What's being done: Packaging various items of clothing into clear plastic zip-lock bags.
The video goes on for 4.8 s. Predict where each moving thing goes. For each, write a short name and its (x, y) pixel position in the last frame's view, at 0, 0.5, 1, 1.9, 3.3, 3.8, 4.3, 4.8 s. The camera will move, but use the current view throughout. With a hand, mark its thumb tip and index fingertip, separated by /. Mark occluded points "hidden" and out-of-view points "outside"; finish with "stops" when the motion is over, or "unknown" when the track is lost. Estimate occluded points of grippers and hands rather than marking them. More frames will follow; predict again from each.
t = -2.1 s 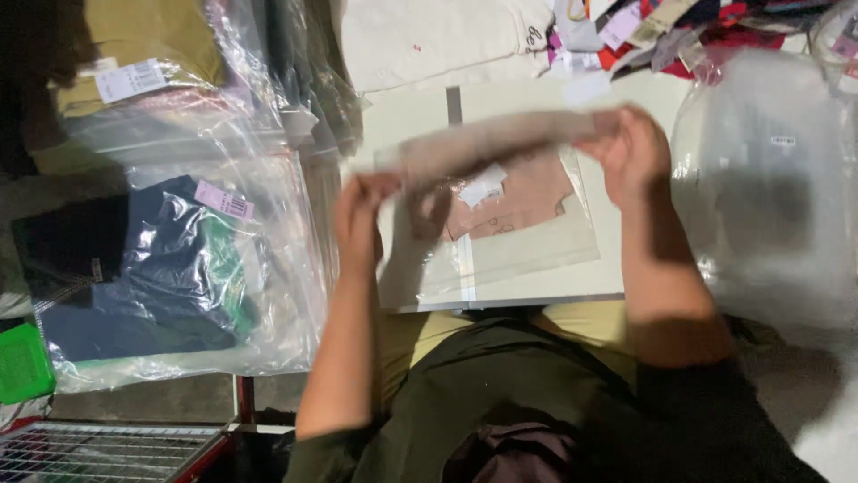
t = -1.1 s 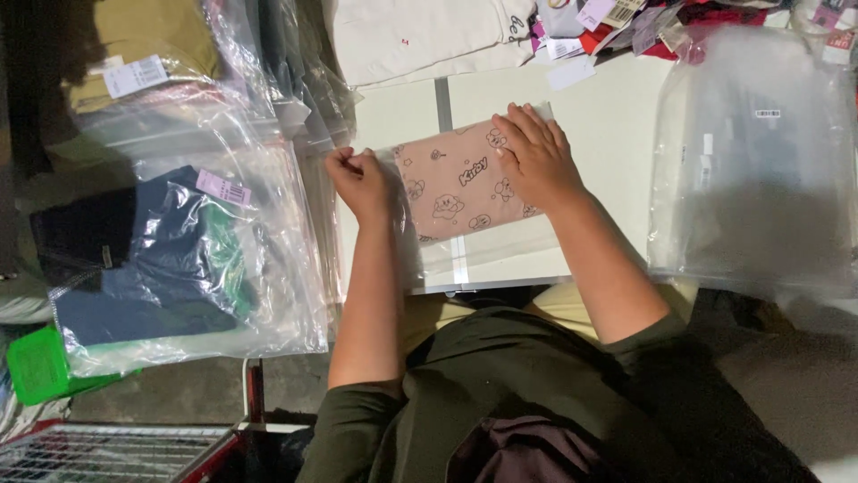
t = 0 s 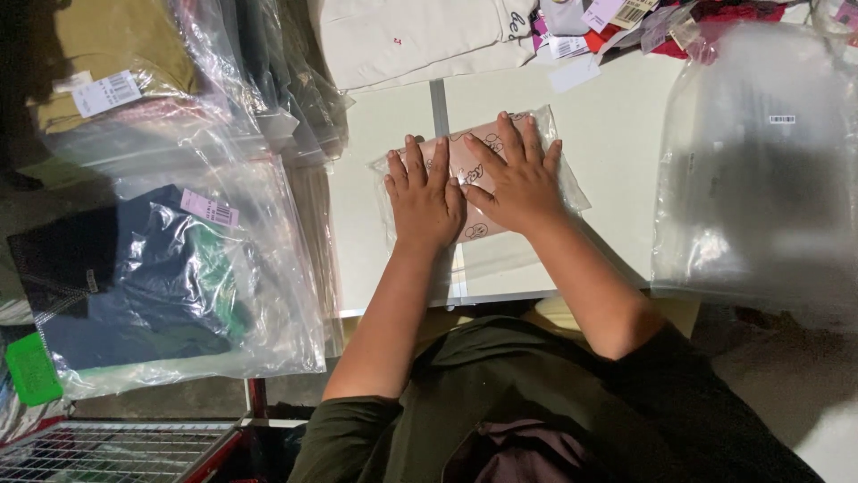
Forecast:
pink Kirby-print garment in clear bag: (475, 177) (472, 184) (470, 178) (468, 193) (457, 194) (471, 198) (466, 203) (466, 208)
left hand: (452, 181)/(443, 140) (455, 193)/(435, 145) (460, 209)/(414, 158) (445, 310)/(427, 276) (423, 293)/(407, 291) (442, 300)/(436, 300) (433, 308)/(431, 314) (451, 290)/(459, 290)
right hand: (466, 192)/(469, 139) (470, 196)/(490, 127) (483, 202)/(500, 140) (458, 306)/(457, 268) (456, 296)/(445, 293) (458, 288)/(452, 292) (482, 275)/(474, 278) (474, 281)/(466, 287)

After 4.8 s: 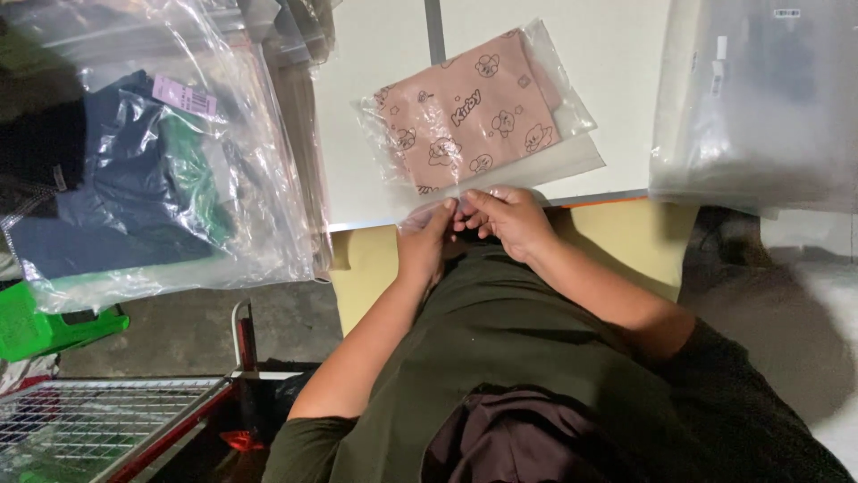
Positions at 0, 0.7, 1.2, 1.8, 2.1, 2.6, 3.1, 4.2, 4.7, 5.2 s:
pink Kirby-print garment in clear bag: (469, 114) (470, 116) (469, 115) (472, 119) (474, 123) (472, 125) (476, 122) (477, 95) stops
left hand: (450, 201)/(458, 204) (451, 205)/(455, 208) (451, 206)/(455, 210) (439, 206)/(451, 211) (430, 206)/(445, 214) (428, 206)/(441, 216) (431, 202)/(443, 212) (489, 143)/(453, 77) (487, 149)/(456, 81) (503, 176)/(455, 83)
right hand: (474, 193)/(465, 203) (471, 195)/(464, 205) (473, 196)/(465, 203) (483, 192)/(467, 207) (500, 184)/(484, 196) (530, 174)/(515, 183) (557, 164)/(539, 171) (463, 94)/(477, 30) (465, 104)/(478, 42) (465, 103)/(478, 40)

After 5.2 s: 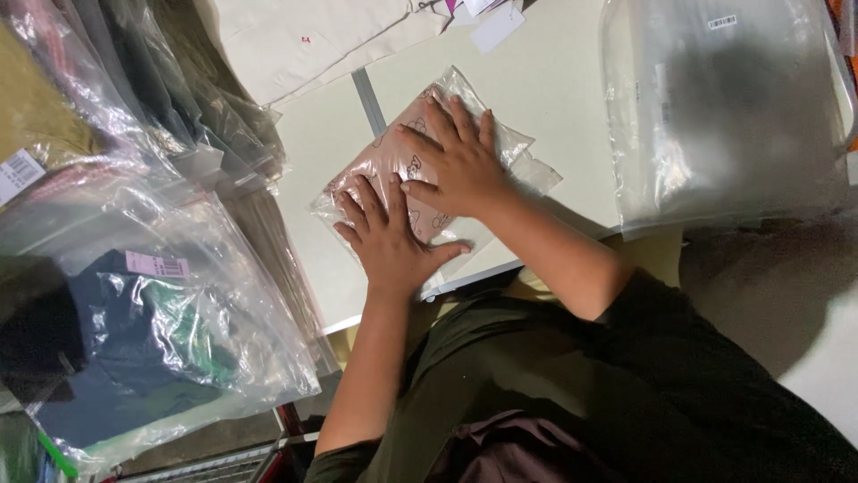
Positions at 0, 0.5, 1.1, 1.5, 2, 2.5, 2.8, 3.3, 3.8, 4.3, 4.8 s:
pink Kirby-print garment in clear bag: (418, 172) (424, 178) (433, 182) (394, 203) (387, 214) (187, 391) outside outside outside (273, 322) (273, 322)
left hand: (468, 245)/(390, 179) (472, 249)/(392, 177) (437, 248)/(403, 192) (315, 207)/(312, 211) (323, 246)/(313, 229) (211, 417)/(208, 397) (69, 448)/(51, 441) (65, 410)/(26, 431) (191, 331)/(109, 346) (241, 330)/(179, 328) (447, 282)/(431, 244)
right hand: (408, 188)/(400, 129) (520, 233)/(529, 195) (518, 193)/(539, 155) (529, 170)/(547, 106) (543, 172)/(549, 165) (428, 203)/(427, 184) (228, 247)/(224, 233) (233, 271)/(223, 235) (230, 273)/(235, 248) (318, 264)/(323, 257) (575, 194)/(578, 186)

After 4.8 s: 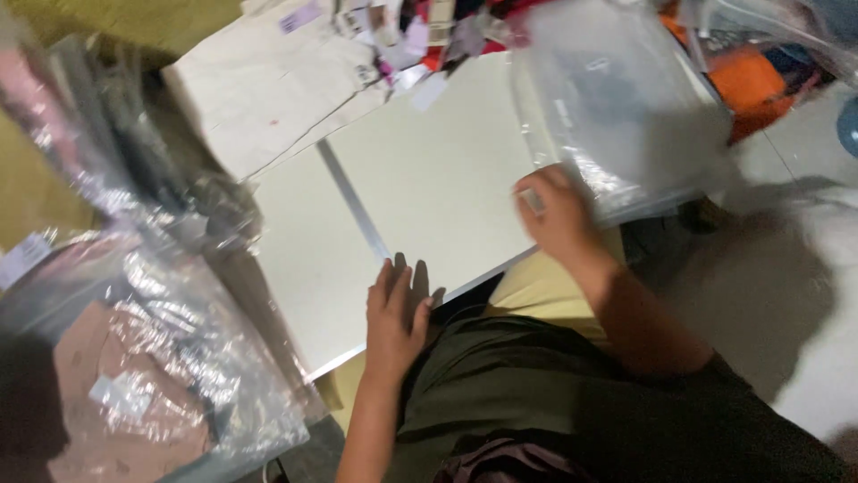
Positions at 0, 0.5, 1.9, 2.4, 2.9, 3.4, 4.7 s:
clear zip-lock bag: hidden (626, 116) (628, 109) (633, 182) (412, 205) (378, 244) (374, 212)
left hand: (426, 299)/(405, 267) (522, 263)/(525, 232) (624, 244)/(629, 195) (584, 289)/(594, 265) (350, 247)/(349, 242) (312, 292)/(299, 288) (371, 257)/(330, 234)
right hand: (520, 200)/(520, 194) (654, 186)/(657, 169) (644, 189)/(639, 179) (652, 237)/(649, 231) (441, 324)/(437, 313) (453, 266)/(448, 235) (463, 219)/(460, 203)

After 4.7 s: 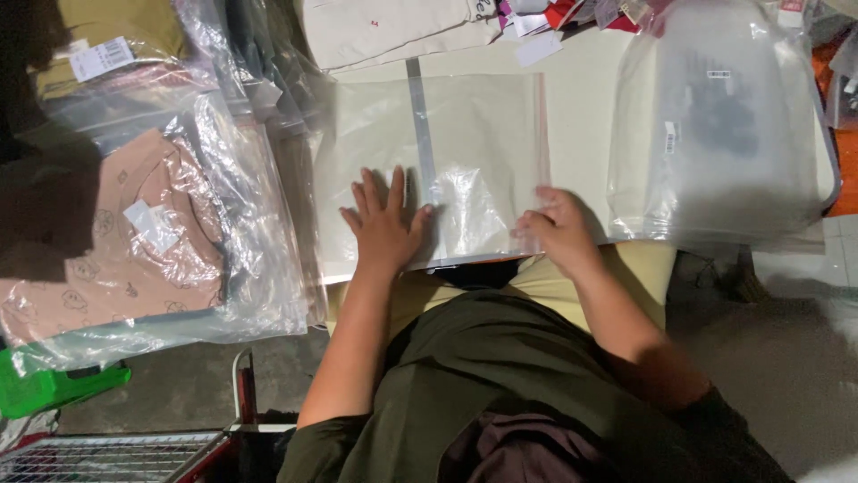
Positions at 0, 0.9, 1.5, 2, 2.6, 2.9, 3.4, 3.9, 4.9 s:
clear zip-lock bag: (436, 168) (449, 198) (449, 198) (449, 198) (449, 198) (449, 198) (433, 188) (434, 165) (450, 126)
folded white garment: (399, 27) (399, 27) outside (422, 142) (448, 175) (455, 164) (476, 173) (476, 134) (480, 104)
left hand: (429, 209)/(397, 169) (425, 226)/(391, 197) (423, 219)/(390, 192) (422, 223)/(392, 200) (424, 237)/(392, 207) (422, 235)/(390, 205) (391, 209)/(357, 183) (340, 147)/(332, 105) (441, 142)/(428, 104)
right hand: (530, 212)/(531, 195) (418, 64)/(407, 28) outside (443, 207)/(426, 195) (444, 173)/(461, 137) (450, 170)/(475, 128) (486, 176)/(505, 157) (499, 140)/(520, 129) (471, 108)/(509, 87)

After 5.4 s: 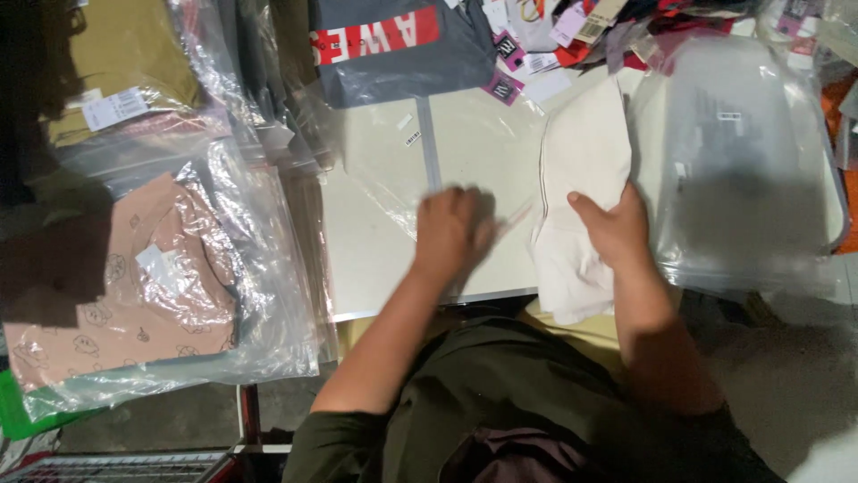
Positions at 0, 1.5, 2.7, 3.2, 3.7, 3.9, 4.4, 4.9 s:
clear zip-lock bag: (440, 154) (437, 155) (478, 155) (464, 158) (476, 159) (479, 165) (485, 169) (488, 169)
folded white garment: (583, 195) (596, 213) (491, 160) (455, 176) (444, 177) (454, 173) (478, 177) (482, 175)
left hand: (490, 226)/(475, 189) (449, 254)/(459, 243) (483, 309)/(523, 272) (490, 307)/(517, 272) (493, 310)/(513, 274) (502, 315)/(518, 288) (505, 324)/(514, 299) (492, 327)/(516, 304)
right hand: (573, 196)/(588, 176) (588, 211)/(607, 192) (476, 169)/(493, 146) (452, 196)/(448, 140) (451, 194)/(437, 178) (481, 209)/(491, 173) (515, 216)/(525, 166) (545, 232)/(534, 186)

